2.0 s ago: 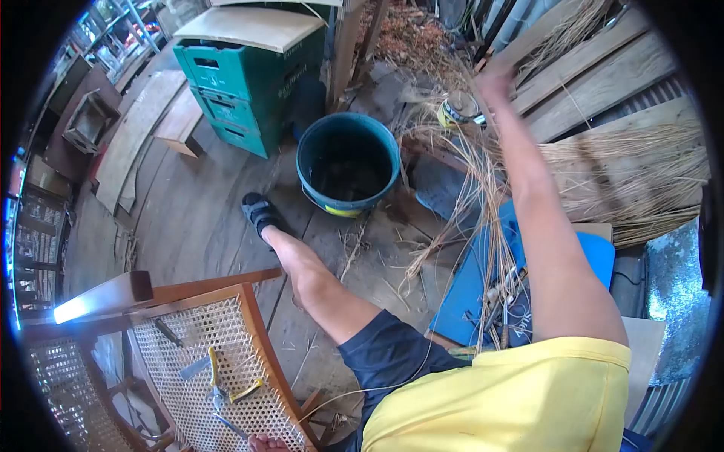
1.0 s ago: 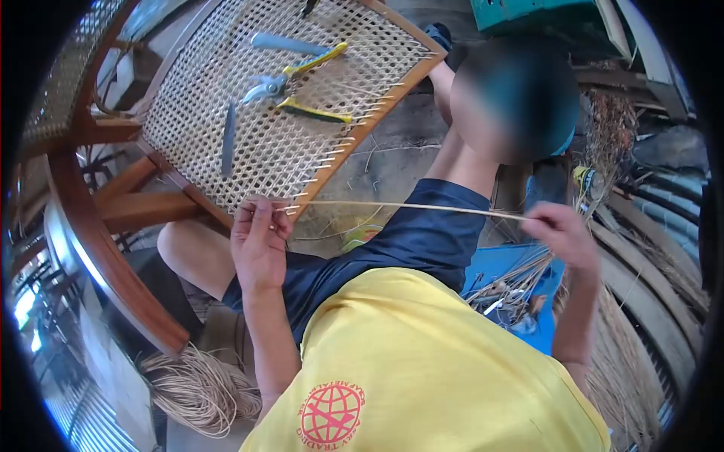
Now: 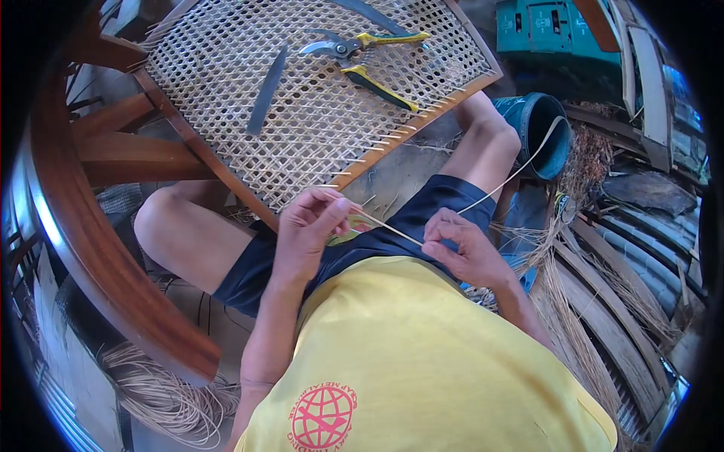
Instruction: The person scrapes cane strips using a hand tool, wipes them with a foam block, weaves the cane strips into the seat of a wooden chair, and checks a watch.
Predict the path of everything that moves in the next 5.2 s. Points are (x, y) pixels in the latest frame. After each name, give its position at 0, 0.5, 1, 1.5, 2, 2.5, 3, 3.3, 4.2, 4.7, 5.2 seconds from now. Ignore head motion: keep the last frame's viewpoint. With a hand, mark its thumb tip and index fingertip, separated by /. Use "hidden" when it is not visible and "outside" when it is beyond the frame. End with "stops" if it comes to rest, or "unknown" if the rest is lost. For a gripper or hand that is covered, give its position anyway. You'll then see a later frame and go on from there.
long thin cane strip: (413, 241) (424, 217) (447, 195) (387, 186) (364, 190) (372, 201) (368, 211) (373, 218) (345, 201) (358, 205) (367, 199)
left hand: (345, 204)/(344, 201) (293, 178)/(293, 174) (273, 149)/(270, 144) (334, 166)/(331, 164) (346, 179)/(341, 170) (372, 198)/(379, 174) (362, 201)/(363, 187) (358, 198)/(360, 183) (285, 177)/(278, 153) (339, 189)/(336, 166) (308, 154)/(304, 141)
right hand: (426, 247)/(429, 243) (530, 253)/(533, 255) (603, 277)/(606, 275) (451, 186)/(458, 160) (379, 203)/(376, 198) (375, 201)/(371, 197) (362, 207)/(360, 204) (371, 216)/(371, 211) (364, 212)/(361, 207) (369, 210)/(368, 213) (391, 218)/(381, 211)

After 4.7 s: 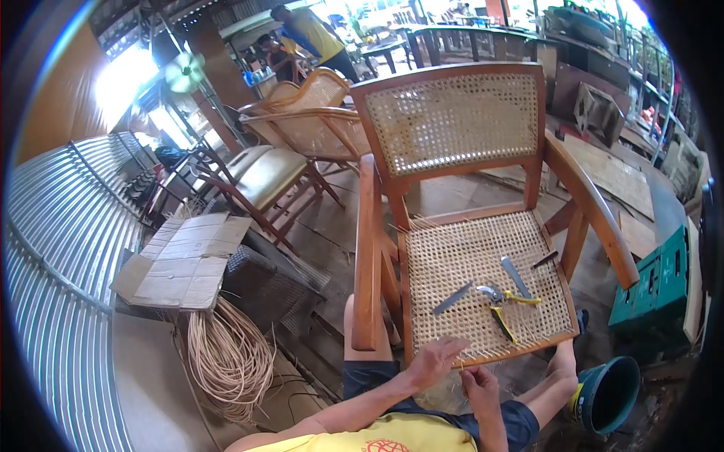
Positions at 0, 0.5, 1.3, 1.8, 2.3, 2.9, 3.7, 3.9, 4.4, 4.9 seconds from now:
long thin cane strip: (462, 365) (448, 373) (444, 377) (449, 396) (467, 409) (470, 410) (474, 421) (474, 426) (448, 412) (476, 419)
yellow-handled pruning shears: (501, 301) (501, 301) (501, 301) (501, 301) (501, 301) (501, 301) (500, 301) (510, 306) (489, 396) (523, 359)
left hand: (460, 350)/(465, 340) (457, 330)/(458, 325) (447, 335)/(449, 334) (465, 369)/(465, 365) (475, 352)/(476, 344) (440, 310)/(441, 306) (436, 330)/(438, 331) (445, 337)/(446, 339) (477, 380)/(478, 382) (476, 349)/(476, 352)
right hand: (464, 373)/(463, 375) (472, 380)/(469, 378) (468, 384)/(464, 384) (479, 399)/(476, 400) (528, 445)/(524, 446) (517, 434)/(519, 433) (497, 323)/(508, 288) (504, 323)/(516, 294) (487, 395)/(482, 389) (510, 363)/(525, 350)

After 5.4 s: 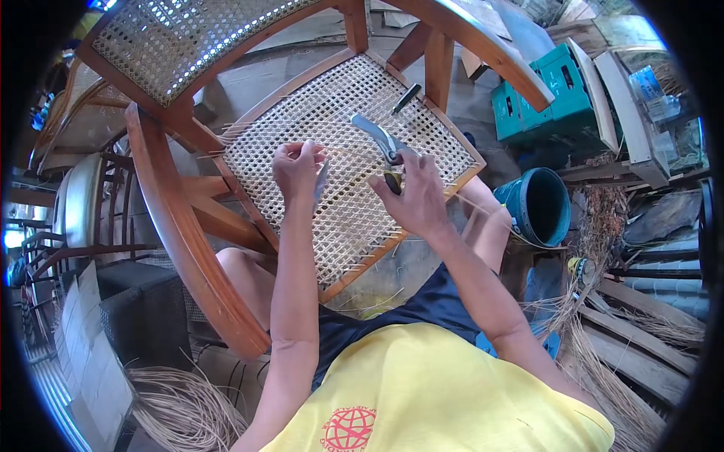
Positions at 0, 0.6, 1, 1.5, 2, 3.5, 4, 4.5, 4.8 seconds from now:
wooden armchair with woven cane seat: (311, 130) (311, 130) (311, 130) (311, 130) (311, 130) (332, 94) (334, 106) (332, 50) (327, 33)
yellow-handled pruning shears: (395, 164) (399, 164) (391, 146) (364, 121) stops
left hand: (310, 143)/(308, 145) (254, 147)/(258, 147) (226, 146)/(228, 144) (260, 164)/(236, 165) (288, 306)/(270, 288) (149, 114)/(174, 112) (190, 90)/(163, 91) (172, 97)/(156, 95) (171, 88)/(149, 89)
right hand: (376, 180)/(403, 157) (379, 173)/(416, 149) (376, 161)/(412, 139) (550, 276)/(561, 275) (507, 293)/(486, 289) (492, 75)/(505, 81) (468, 42)/(475, 28) (475, 38)/(488, 31) (484, 38)/(504, 35)

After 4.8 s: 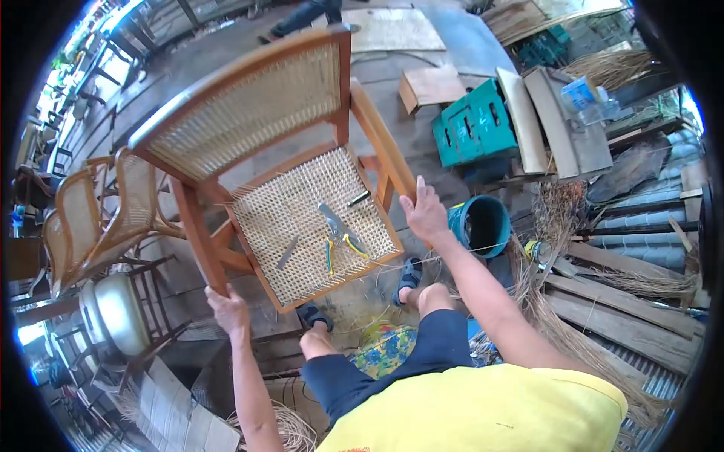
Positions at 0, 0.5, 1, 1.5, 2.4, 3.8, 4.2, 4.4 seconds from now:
gold and silver wristwatch: hidden hidden hidden hidden hidden (344, 324) (416, 306) (429, 314)
left hand: (226, 286)/(207, 285) (270, 338)/(249, 322) (348, 348)/(348, 350) (348, 338)/(345, 340) (357, 317)/(352, 318) (324, 355)/(336, 331) (408, 335)/(415, 315) (446, 333)/(447, 320)
right hand: (405, 200)/(421, 178) (422, 306)/(441, 282) (467, 378)/(462, 378) (488, 327)/(481, 326) (458, 309)/(455, 305) (446, 271)/(414, 268) (433, 287)/(406, 286) (438, 290)/(414, 298)

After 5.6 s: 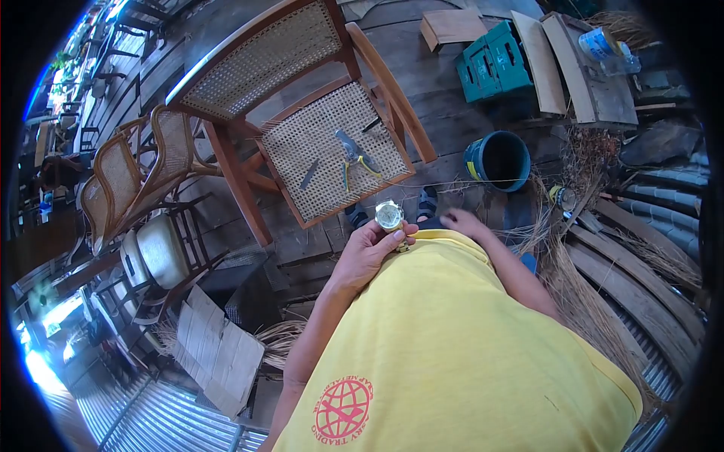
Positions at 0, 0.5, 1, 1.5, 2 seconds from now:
gold and silver wristwatch: (389, 216) (387, 208) (377, 201) (368, 200) (350, 197)
left hand: (402, 231)/(408, 225) (402, 224)/(407, 217) (391, 215)/(397, 212) (380, 216)/(382, 200) (364, 213)/(358, 187)
right hand: (442, 218)/(443, 218) (467, 240)/(468, 241) (467, 242)/(460, 232) (439, 217)/(434, 211) (444, 239)/(441, 233)

